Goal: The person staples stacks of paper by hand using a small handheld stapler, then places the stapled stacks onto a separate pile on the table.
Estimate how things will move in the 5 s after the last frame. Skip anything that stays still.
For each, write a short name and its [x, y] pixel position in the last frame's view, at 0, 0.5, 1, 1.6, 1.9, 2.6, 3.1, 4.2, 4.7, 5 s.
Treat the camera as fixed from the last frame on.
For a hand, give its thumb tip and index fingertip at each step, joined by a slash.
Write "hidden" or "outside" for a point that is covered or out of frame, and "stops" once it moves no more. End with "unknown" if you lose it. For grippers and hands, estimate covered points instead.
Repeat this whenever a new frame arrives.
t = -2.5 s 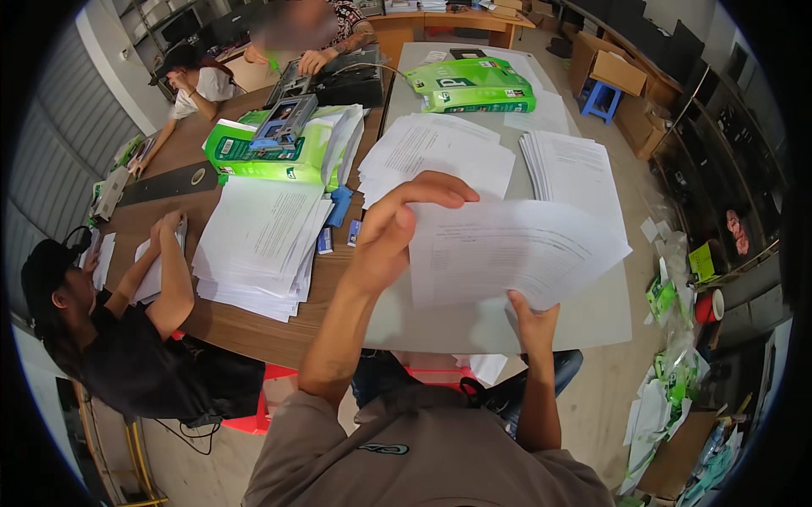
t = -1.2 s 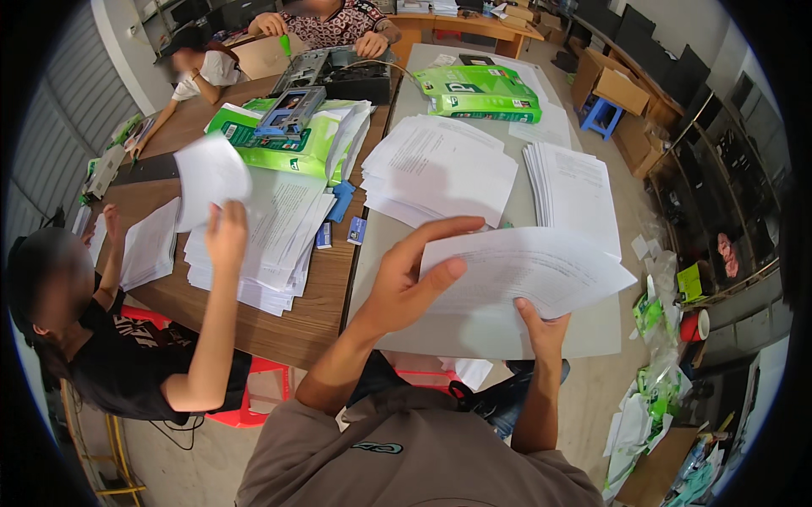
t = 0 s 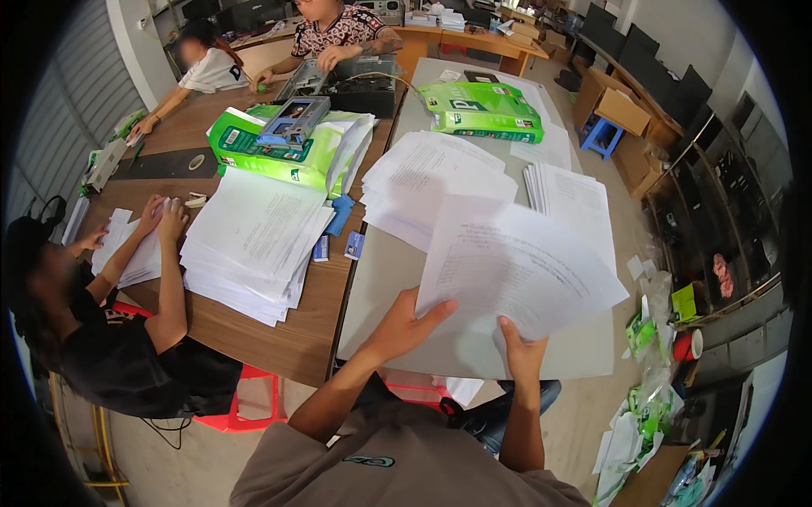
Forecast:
set of printed sheets: [514, 270] [519, 299] [515, 298] [476, 298] [471, 297] [500, 286] [518, 290] [502, 289] [531, 322] [557, 339]
left hand: [450, 298]/[453, 289] [460, 289]/[474, 273] [462, 283]/[470, 271] [439, 311]/[440, 293] [439, 308]/[440, 291] [438, 308]/[445, 301] [441, 307]/[449, 300] [451, 258]/[462, 248] [550, 277]/[549, 258] [571, 306]/[584, 287]
right hand: [502, 317]/[517, 302] [502, 325]/[515, 309] [514, 327]/[529, 309] [507, 327]/[515, 314] [506, 325]/[507, 316] [503, 312]/[520, 300] [501, 316]/[523, 302] [490, 353]/[505, 336] [482, 367]/[497, 351] [513, 351]/[526, 335]

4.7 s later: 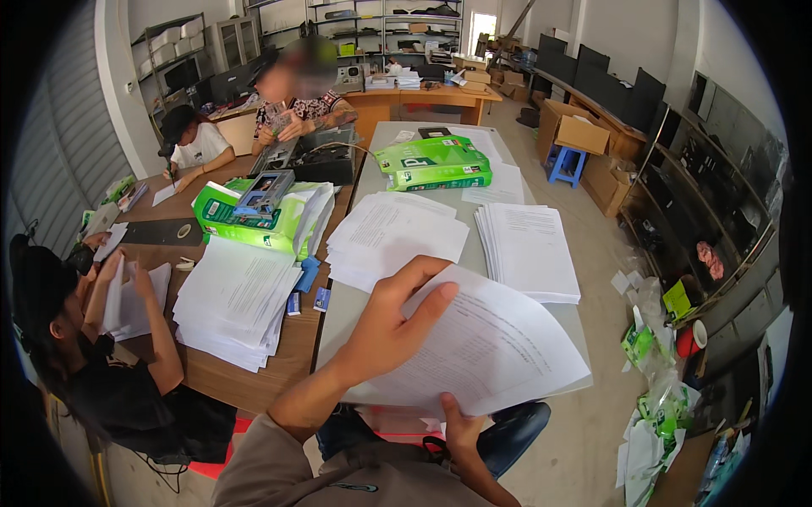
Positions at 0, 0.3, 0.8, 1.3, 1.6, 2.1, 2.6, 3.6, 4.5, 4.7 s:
set of printed sheets: [472, 342] [496, 353] [477, 331] [445, 311] [455, 313] [467, 322] [445, 312] [388, 376] stops
left hand: [453, 292]/[455, 277] [465, 310]/[477, 292] [416, 322]/[417, 293] [396, 324]/[402, 317] [396, 327]/[405, 322] [395, 330]/[405, 324] [394, 290]/[403, 279] [440, 332]/[438, 328] stops
right hand: [445, 394]/[460, 379] [471, 375]/[483, 359] [474, 360]/[481, 347] [453, 357]/[462, 341] [458, 342]/[475, 322] [454, 344]/[472, 328] [448, 366]/[468, 349] [468, 302]/[480, 293] [460, 295]/[455, 302] [460, 298]/[455, 304]

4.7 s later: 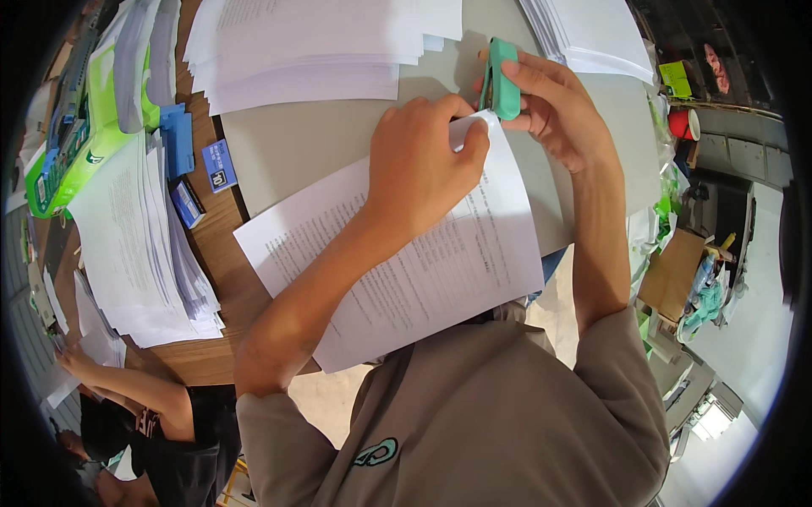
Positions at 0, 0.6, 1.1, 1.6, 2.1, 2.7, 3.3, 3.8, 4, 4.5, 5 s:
small teal stapler: [501, 80] [499, 93] [497, 101] [499, 105] [530, 70] [518, 66] stops
set of printed sheets: [400, 245] [398, 247] [398, 251] [397, 253] [400, 240] [452, 265] [419, 207] outside outside outside outside
set of printed sheets: [317, 32] [317, 32] [317, 32] [317, 32] [317, 32] [317, 32] [317, 32] [317, 32] [317, 32] [317, 32] outside
left hand: [478, 133]/[468, 130] [484, 125]/[467, 127] [479, 119]/[461, 129] [477, 119]/[462, 123] [484, 115]/[466, 115] [548, 145]/[535, 134] outside [516, 115]/[521, 115] [518, 113]/[525, 111] [367, 92]/[344, 57] [375, 98]/[350, 60]
right hand: [509, 65]/[486, 72] [516, 59]/[498, 65] [515, 65]/[497, 69] [512, 66]/[500, 75] [522, 52]/[517, 59] [561, 243]/[560, 216] [530, 196]/[514, 187] [663, 23]/[651, 19] [625, 15]/[636, 6] [371, 15]/outside [353, 20]/[347, 3]

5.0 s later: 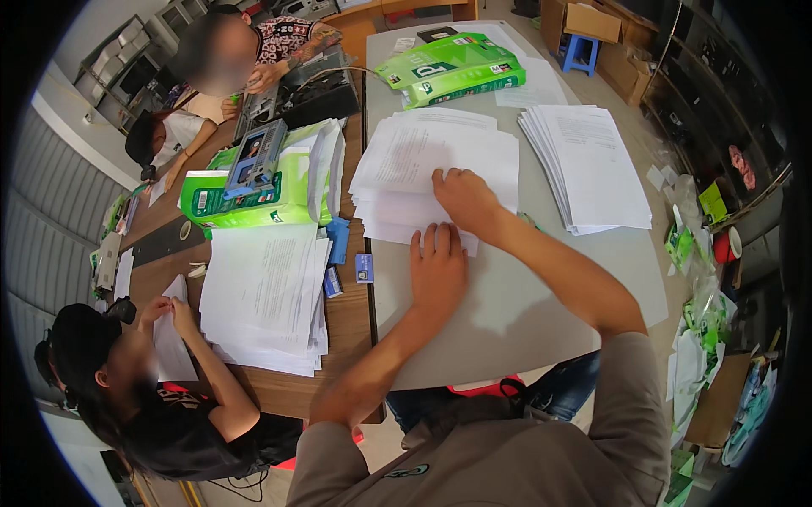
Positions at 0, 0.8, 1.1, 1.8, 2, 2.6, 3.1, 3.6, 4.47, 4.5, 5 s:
small teal stapler: [528, 221] [528, 221] [528, 221] [528, 221] [528, 221] [528, 221] [528, 221] [528, 229] [524, 266] stops
set of printed sheets: [434, 171] [561, 284] [546, 297] [555, 305] [542, 286] [561, 341] [468, 362] [450, 346] [444, 347] [443, 349] [436, 356]
left hand: [463, 253]/[452, 228] [450, 288]/[461, 228] [446, 298]/[468, 259] [473, 306]/[472, 285] [466, 306]/[467, 287] [524, 303]/[522, 273] [505, 249]/[497, 245] [505, 291]/[500, 285] [508, 286]/[499, 288] [507, 286]/[499, 290] [507, 283]/[501, 280]
right hand: [455, 200]/[453, 188] [577, 272]/[567, 258] [558, 288]/[552, 280] [546, 304]/[554, 277] [538, 308]/[552, 278] [545, 336]/[559, 308] [506, 442]/[482, 425] [530, 246]/[543, 216] [531, 248]/[526, 246] [532, 248]/[526, 246] [524, 256]/[527, 241]

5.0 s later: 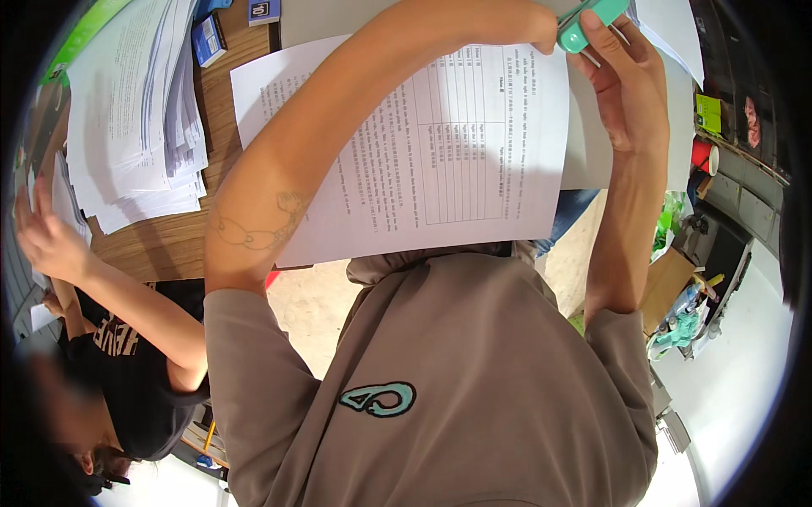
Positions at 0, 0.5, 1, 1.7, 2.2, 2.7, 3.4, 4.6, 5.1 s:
small teal stapler: [590, 22] [576, 25] [583, 9] [592, 5] stops
set of printed sheets: [409, 152] [426, 150] [609, 166] hidden hidden hidden hidden hidden hidden
left hand: [543, 43]/[521, 38] [541, 45]/[515, 39] [571, 57]/[559, 48] [562, 10]/[566, 16] outside outside unknown
right hand: [594, 12]/outside [586, 7]/[581, 8] [594, 22]/[605, 5] [712, 29]/[704, 26] [680, 13]/[696, 17] outside unknown

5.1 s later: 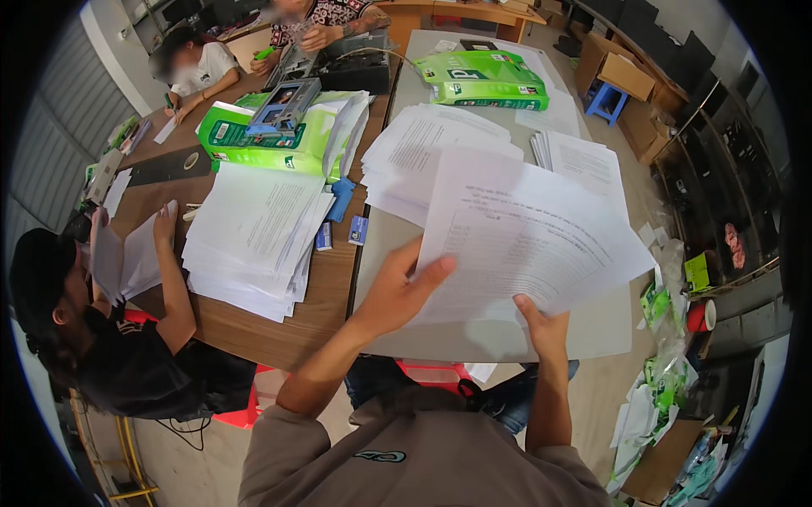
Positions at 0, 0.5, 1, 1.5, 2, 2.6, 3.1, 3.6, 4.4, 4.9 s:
small teal stapler: [519, 246] [519, 246] [519, 246] [519, 246] [508, 242] [506, 249] stops
set of printed sheets: [520, 237] [538, 279] [531, 281] [404, 337] [414, 329] stops
left hand: [457, 262]/[461, 246] [488, 249]/[486, 229] [500, 255]/[494, 227] [465, 296]/[464, 289] [470, 290]/[463, 287] [471, 288]/[466, 285] [471, 287]/[470, 283] stops
right hand: [520, 294]/[531, 276] [520, 319]/[529, 301] [508, 336]/[520, 313] [526, 364]/[524, 357] [504, 257]/[518, 242] [514, 244]/[506, 244] [504, 250]/[499, 247] stops

